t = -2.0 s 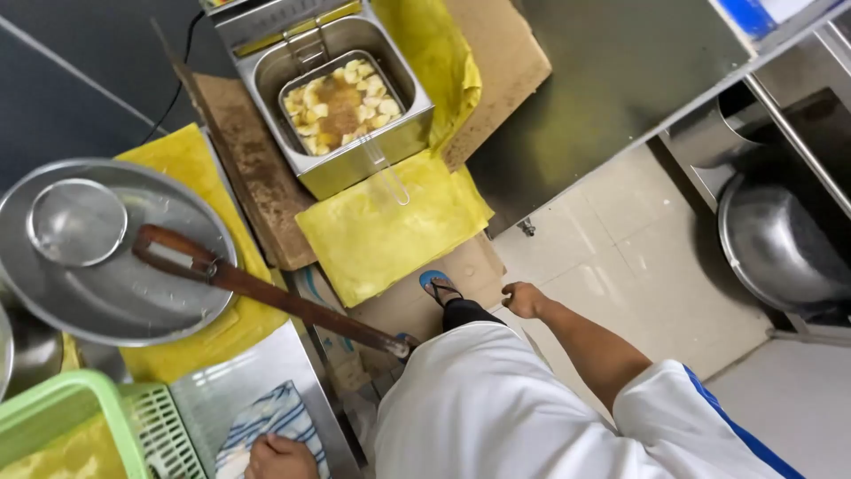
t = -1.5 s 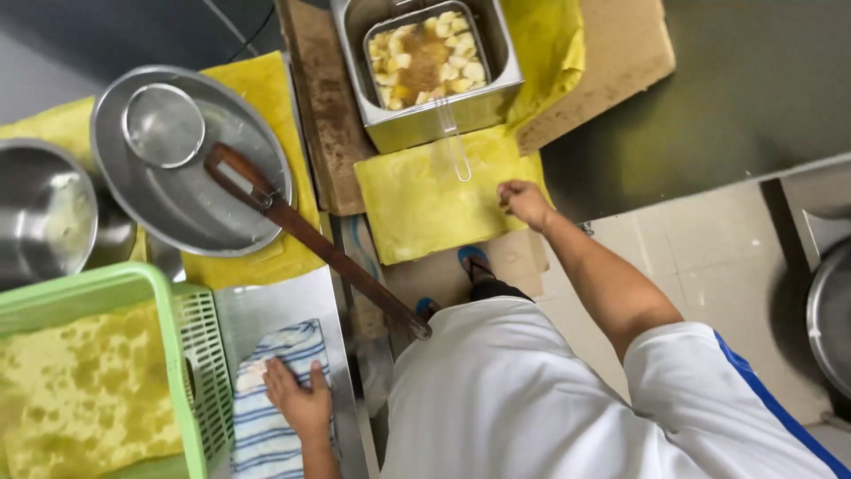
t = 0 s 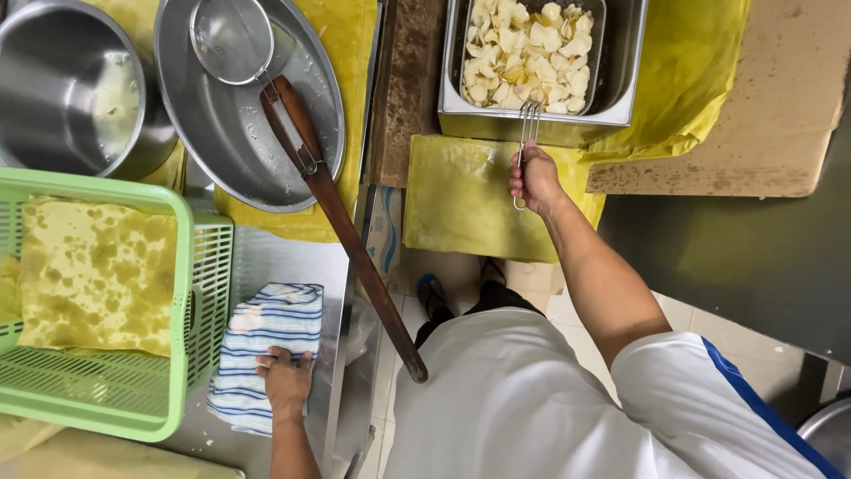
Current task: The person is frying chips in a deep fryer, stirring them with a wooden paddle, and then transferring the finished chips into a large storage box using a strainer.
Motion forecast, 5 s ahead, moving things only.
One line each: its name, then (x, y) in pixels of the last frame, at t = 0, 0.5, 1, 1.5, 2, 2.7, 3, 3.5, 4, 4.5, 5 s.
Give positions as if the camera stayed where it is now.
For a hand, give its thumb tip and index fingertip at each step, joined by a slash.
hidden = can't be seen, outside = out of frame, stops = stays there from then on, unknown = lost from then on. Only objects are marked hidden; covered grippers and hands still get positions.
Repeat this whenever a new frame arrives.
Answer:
wire fryer basket of chips: (531, 56) (542, 44) (559, 21) (551, 8) (544, 30) stops
left hand: (307, 352)/(270, 346) (308, 351)/(271, 346) (307, 351)/(273, 346) (306, 352)/(271, 346) (306, 351)/(271, 345) (306, 355)/(274, 363) (303, 349)/(282, 369) (302, 342)/(293, 359) (341, 403)/(309, 384) (408, 438)/(392, 402) (399, 382)/(392, 355)
right hand: (528, 150)/(518, 159) (544, 130)/(541, 153) (550, 110)/(551, 130) (563, 75)/(554, 87) (567, 127)/(519, 153) (561, 379)/(563, 383) (558, 386)/(570, 379) outside outside (708, 477)/(711, 430) (569, 416)/(567, 387)

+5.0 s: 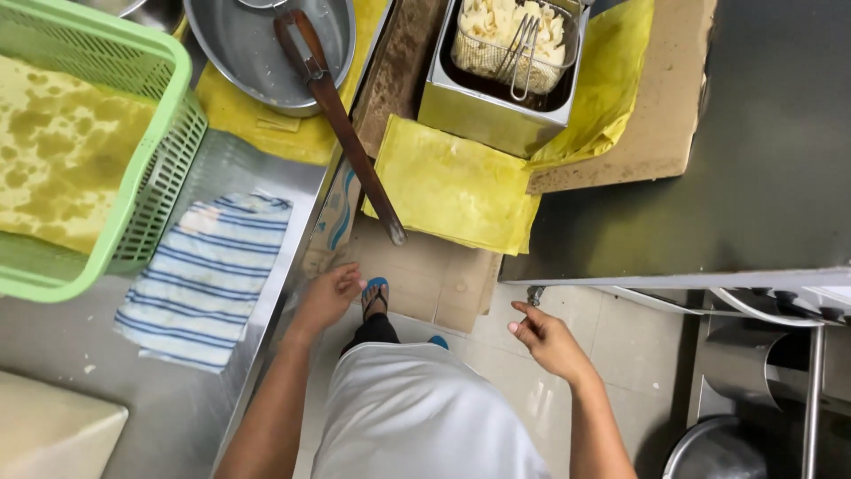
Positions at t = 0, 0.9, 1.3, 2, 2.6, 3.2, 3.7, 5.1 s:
wire fryer basket of chips: (515, 40) (515, 40) (515, 40) (515, 40) outside (527, 13) (528, 19) (530, 12)
left hand: (362, 283)/(356, 264) (275, 215)/(274, 237) (275, 213)/(275, 235) (277, 209)/(281, 232) (280, 229)/(272, 240) (281, 226)/(275, 237) (283, 227)/(274, 239) (571, 89)/(543, 86)
right hand: (516, 328)/(515, 307) (438, 255)/(439, 240) (419, 238)/(417, 226) (545, 55)/(524, 55) outside (544, 35)/(531, 49) (539, 55)/(524, 68) (544, 57)/(538, 76)

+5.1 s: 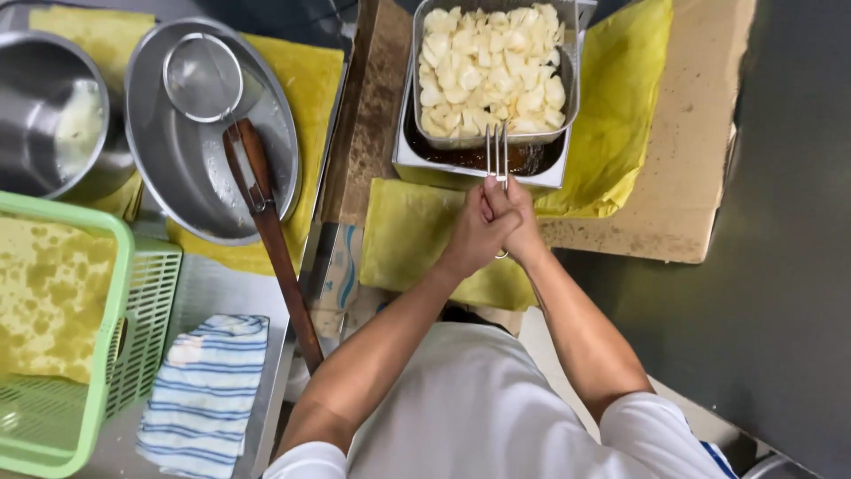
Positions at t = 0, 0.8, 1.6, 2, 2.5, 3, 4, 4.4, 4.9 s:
wire fryer basket of chips: (493, 72) (498, 117) (516, 125) (496, 136) (521, 105) (498, 98) (502, 50) (496, 86) (489, 108)
left hand: (520, 218)/(495, 198) (527, 252)/(498, 216) (514, 254)/(492, 226) (514, 238)/(490, 220) (540, 267)/(506, 223) (532, 244)/(501, 198) (528, 235)/(494, 183) (525, 237)/(499, 189) (522, 241)/(499, 204)
right hand: (487, 176)/(484, 195) (495, 200)/(494, 222) (499, 206)/(493, 225) (485, 196)/(480, 213) (506, 211)/(496, 227) (492, 195)/(490, 215) (490, 181)/(488, 203) (487, 188)/(485, 210) (487, 200)/(484, 223)

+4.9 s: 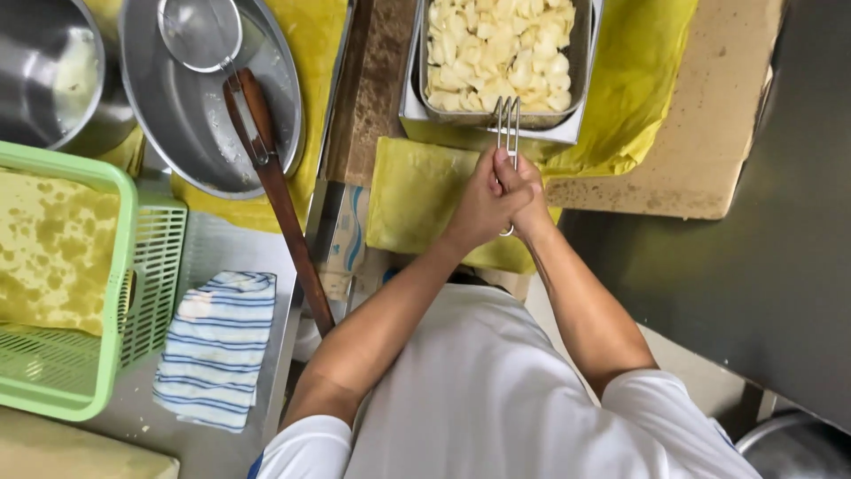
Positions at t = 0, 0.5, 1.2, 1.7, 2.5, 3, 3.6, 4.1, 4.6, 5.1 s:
wire fryer basket of chips: (503, 51) (513, 41) (512, 38) (510, 38) (521, 34) (520, 37) outside (491, 36) outside (24, 68)
left hand: (536, 188)/(512, 151) (539, 191)/(517, 153) (539, 191)/(512, 148) (534, 191)/(507, 149) (474, 218)/(464, 170) (294, 238)/(276, 199) (236, 278)/(230, 263) (245, 268)/(243, 254) (220, 279)/(222, 256) (205, 365)/(214, 348)
right hand: (500, 146)/(496, 172) (502, 144)/(501, 168) (496, 144)/(496, 167) (494, 144)/(494, 166) (517, 134)/(503, 151) (520, 126)/(507, 143) (556, 83)/(541, 108) (473, 134)/(474, 157) (208, 94)/(246, 115) outside

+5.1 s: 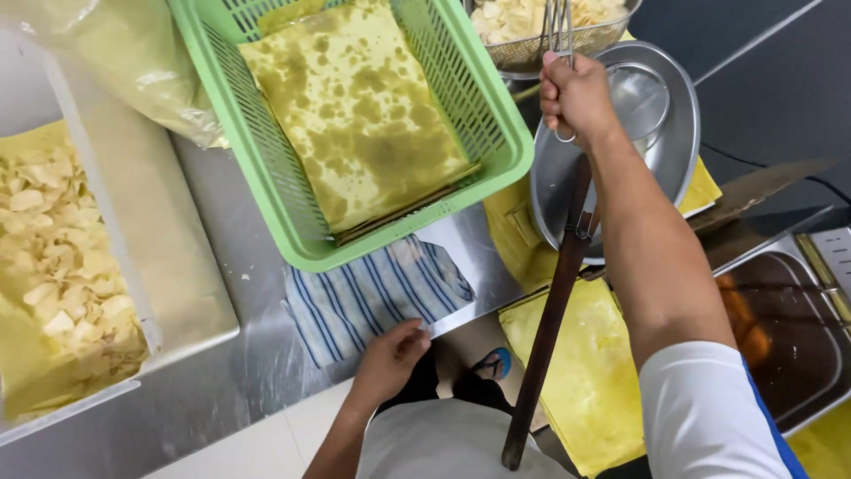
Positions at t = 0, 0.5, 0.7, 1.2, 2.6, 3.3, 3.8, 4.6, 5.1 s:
wire fryer basket of chips: (548, 24) (522, 58) stops
mesh strainer with long wooden handle: (574, 245) (577, 253) (583, 250) (787, 427) outside outside outside (804, 477) outside
left hand: (427, 338)/(426, 321) (525, 328)/(529, 319) (559, 355)/(569, 355) (537, 363)/(537, 347) (510, 293)/(496, 312) (537, 308)/(519, 323) (533, 303)/(517, 319) stops
right hand: (549, 53)/(551, 76) (571, 256)/(602, 238) (570, 317)/(579, 304) outside outside outside outside outside outside

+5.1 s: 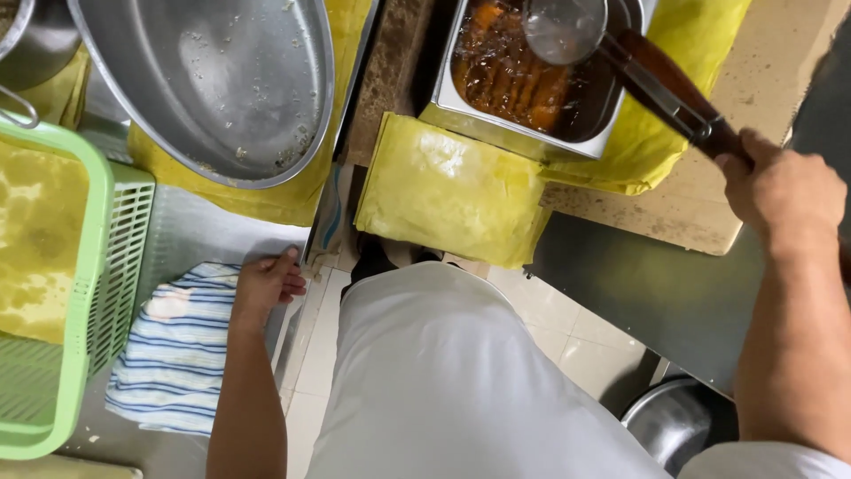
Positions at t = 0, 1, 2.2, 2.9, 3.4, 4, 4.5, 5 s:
mesh strainer with long wooden handle: (714, 136) (635, 159) (628, 175) (668, 163) (609, 162) (701, 161) (697, 154) (618, 155)
left hand: (295, 250)/(301, 274) (363, 245)/(364, 255) (407, 240)/(406, 233) (390, 247)/(389, 243) (393, 248)/(392, 244) (400, 248)/(399, 242) (383, 258)/(382, 252) (382, 256)/(381, 250)
right hand: (722, 154)/(736, 142) (643, 170)/(643, 172) (637, 189)/(640, 182) (673, 172)/(685, 175) (612, 175)/(625, 165) (703, 180)/(721, 169) (706, 168)/(720, 162) (628, 172)/(638, 155)

